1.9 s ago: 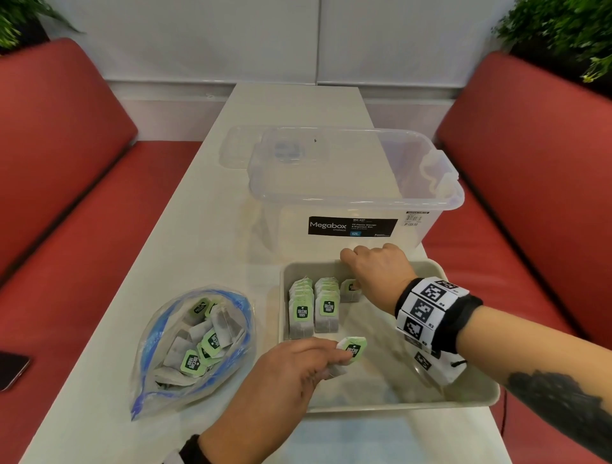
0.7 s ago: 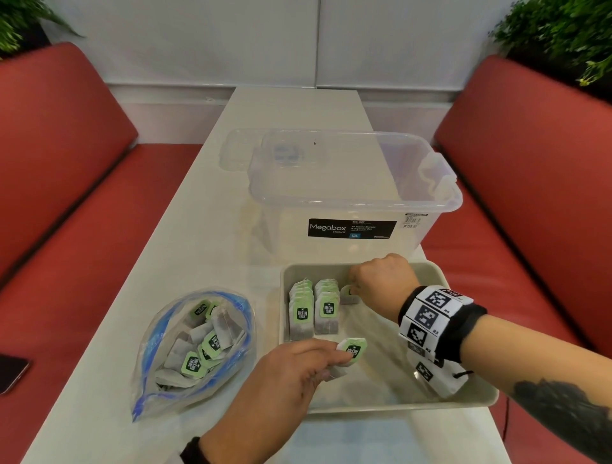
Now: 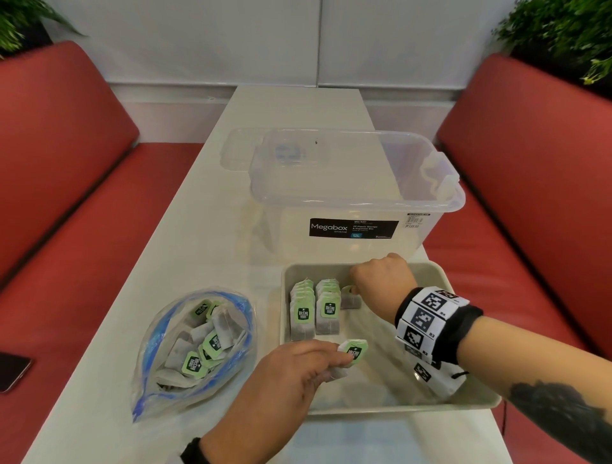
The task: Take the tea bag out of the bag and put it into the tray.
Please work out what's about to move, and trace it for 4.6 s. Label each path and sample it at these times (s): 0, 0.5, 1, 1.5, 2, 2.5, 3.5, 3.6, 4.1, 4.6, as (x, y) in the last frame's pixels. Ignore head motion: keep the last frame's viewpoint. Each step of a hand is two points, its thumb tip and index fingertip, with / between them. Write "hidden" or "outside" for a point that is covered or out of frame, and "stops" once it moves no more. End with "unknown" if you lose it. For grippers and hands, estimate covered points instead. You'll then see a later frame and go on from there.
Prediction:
tea bag with green tag: (350, 354) (349, 349) (345, 323) (363, 300) (355, 302) (352, 299) (356, 312) stops
tea bag with green tag: hidden hidden hidden hidden hidden hidden (335, 294) (339, 283) (339, 297) (333, 309)
tea bag with green tag: hidden hidden hidden hidden hidden hidden (292, 332) (299, 338) (309, 345) (316, 352)
left hand: (335, 378)/(356, 361) (331, 370)/(357, 343) (323, 344)/(352, 329) (322, 351)/(355, 336) (323, 354)/(346, 324) (326, 354)/(349, 335) (315, 326)/(297, 279) (319, 334)/(316, 293) (322, 339)/(343, 322) (333, 342)/(353, 307)
right hand: (356, 280)/(358, 282) (354, 273)/(353, 269) (341, 308)/(337, 302) (357, 284)/(355, 279) (360, 284)/(357, 285) (363, 276)/(366, 279) (340, 298)/(331, 293) (341, 288)/(343, 284) (342, 283)/(347, 279) (336, 296)/(338, 295)

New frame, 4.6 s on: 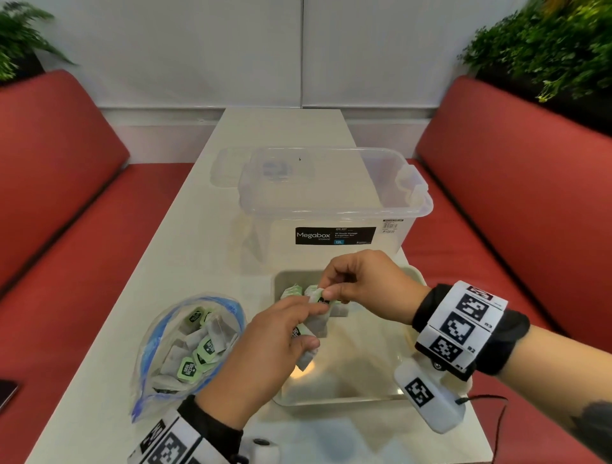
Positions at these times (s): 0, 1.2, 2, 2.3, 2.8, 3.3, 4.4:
tea bag with green tag: (318, 306) (340, 306) (345, 312) (345, 312) (345, 312) (345, 312) hidden
tea bag with green tag: (303, 346) (298, 351) (316, 313) (323, 312) (320, 307) (356, 304) (342, 312)
left hand: (318, 337)/(335, 303) (317, 348)/(314, 297) (310, 297)/(330, 293) (325, 298)/(335, 294) (335, 307)/(338, 306) (319, 347)/(325, 322) (314, 359)/(324, 335)
right hand: (320, 295)/(321, 293) (339, 286)/(340, 284) (326, 300)/(333, 298) (327, 298)/(335, 295) (330, 299)/(339, 294) (359, 295)/(356, 289) (345, 291)/(348, 290)

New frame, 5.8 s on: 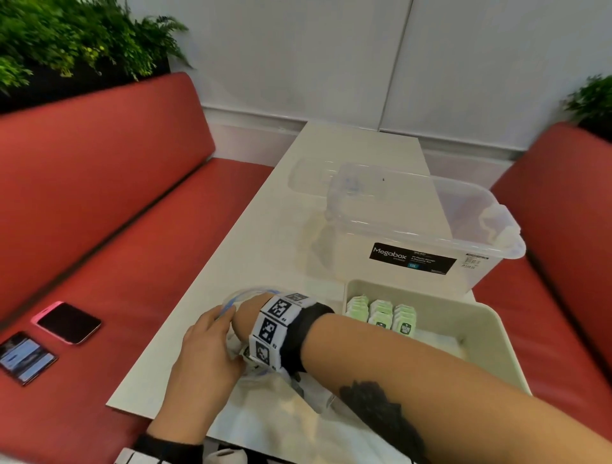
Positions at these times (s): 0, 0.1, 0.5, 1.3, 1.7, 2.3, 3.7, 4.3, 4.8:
tea bag with green tag: hidden hidden hidden (286, 295) (308, 292) (426, 324) (403, 328) (405, 325) (411, 334)
tea bag with green tag: hidden hidden hidden (260, 294) (257, 298) (357, 334) (368, 348) stops
tea bag with green tag: hidden hidden hidden (232, 294) (226, 295) (333, 318) (348, 330) stops

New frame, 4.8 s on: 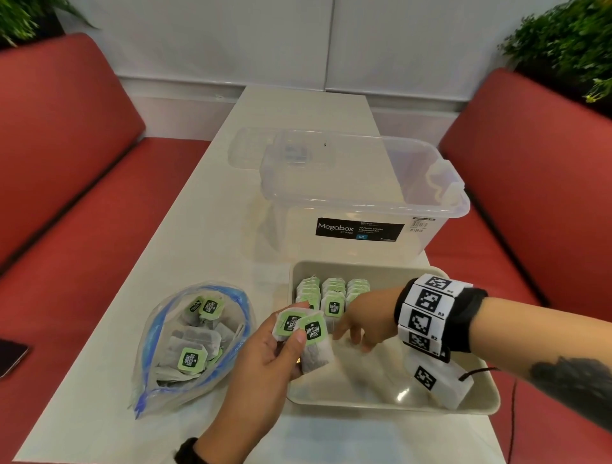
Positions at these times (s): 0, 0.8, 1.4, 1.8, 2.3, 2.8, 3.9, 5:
tea bag with green tag: (314, 340) (315, 340) (286, 329) (290, 336) (285, 329) (333, 326) (361, 298) (357, 316)
tea bag with green tag: (289, 324) (289, 324) (256, 317) (262, 323) (255, 315) (293, 305) (338, 311) (342, 343)
left hand: (301, 331)/(315, 311) (302, 331)/(313, 311) (272, 322)/(279, 299) (277, 328)/(286, 309) (272, 319)/(278, 297) (312, 308)/(317, 295) (352, 308)/(363, 303) (358, 352)/(342, 345)
right hand: (362, 346)/(331, 334) (358, 335)/(328, 326) (354, 346)/(319, 334) (336, 335)/(302, 329) (354, 308)/(340, 311) (328, 324)/(326, 292) (354, 292)/(352, 286) (357, 307)/(360, 301)

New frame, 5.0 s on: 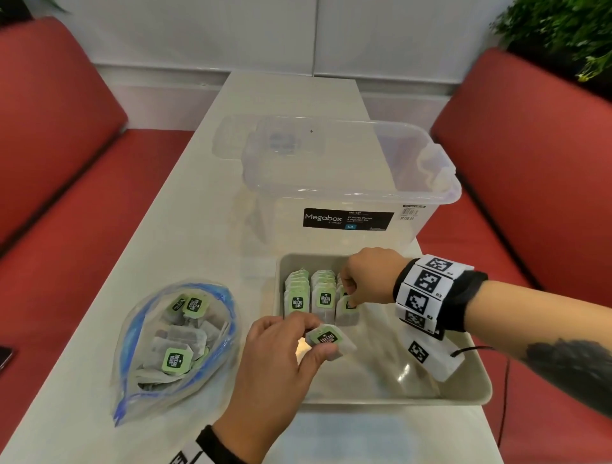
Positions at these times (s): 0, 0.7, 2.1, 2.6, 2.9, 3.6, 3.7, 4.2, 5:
tea bag with green tag: (329, 340) (325, 334) (322, 303) (323, 314) (321, 313) (321, 308) (317, 305) stops
left hand: (346, 348)/(329, 341) (329, 345)/(319, 309) (322, 315)/(312, 289) (308, 370)/(302, 348) (317, 388)/(305, 360) (323, 408)/(307, 372) (314, 391)/(301, 365) (143, 381)/(143, 333) (134, 383)/(121, 329)
right hand: (348, 299)/(350, 293) (334, 277)/(349, 274) (319, 291)/(317, 283) (321, 299)/(316, 301) (324, 295)/(319, 289) (336, 321)/(313, 324) (339, 328)/(314, 328) (203, 314)/(198, 312) (168, 354)/(176, 343)

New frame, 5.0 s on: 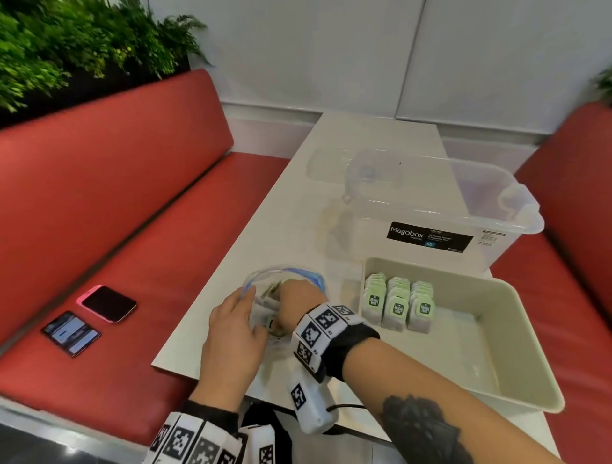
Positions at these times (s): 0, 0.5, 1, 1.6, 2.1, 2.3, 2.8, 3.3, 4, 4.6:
tea bag with green tag: hidden hidden (343, 268) (397, 248) (451, 262) (460, 270) (467, 274) (459, 283) (444, 298) (443, 298)
bunch of tea bags: hidden (288, 292) (310, 276) (396, 294) (424, 305) (438, 312) (428, 329) (426, 335) (423, 332) (423, 330)
left hand: (257, 322)/(253, 283) (280, 287)/(247, 249) (321, 272)/(316, 258) (406, 296)/(401, 257) (428, 308)/(449, 275) (446, 316)/(460, 278) (432, 331)/(445, 298) (428, 342)/(445, 312) (429, 338)/(445, 310) (429, 336)/(443, 307)
right hand: (278, 310)/(281, 305) (297, 297)/(306, 285) (352, 269)/(335, 251) (402, 240)/(395, 233) (452, 251)/(460, 249) (462, 259)/(471, 255) (473, 271)/(476, 266) (465, 272)/(464, 271) (443, 286)/(442, 277) (443, 293)/(445, 278)

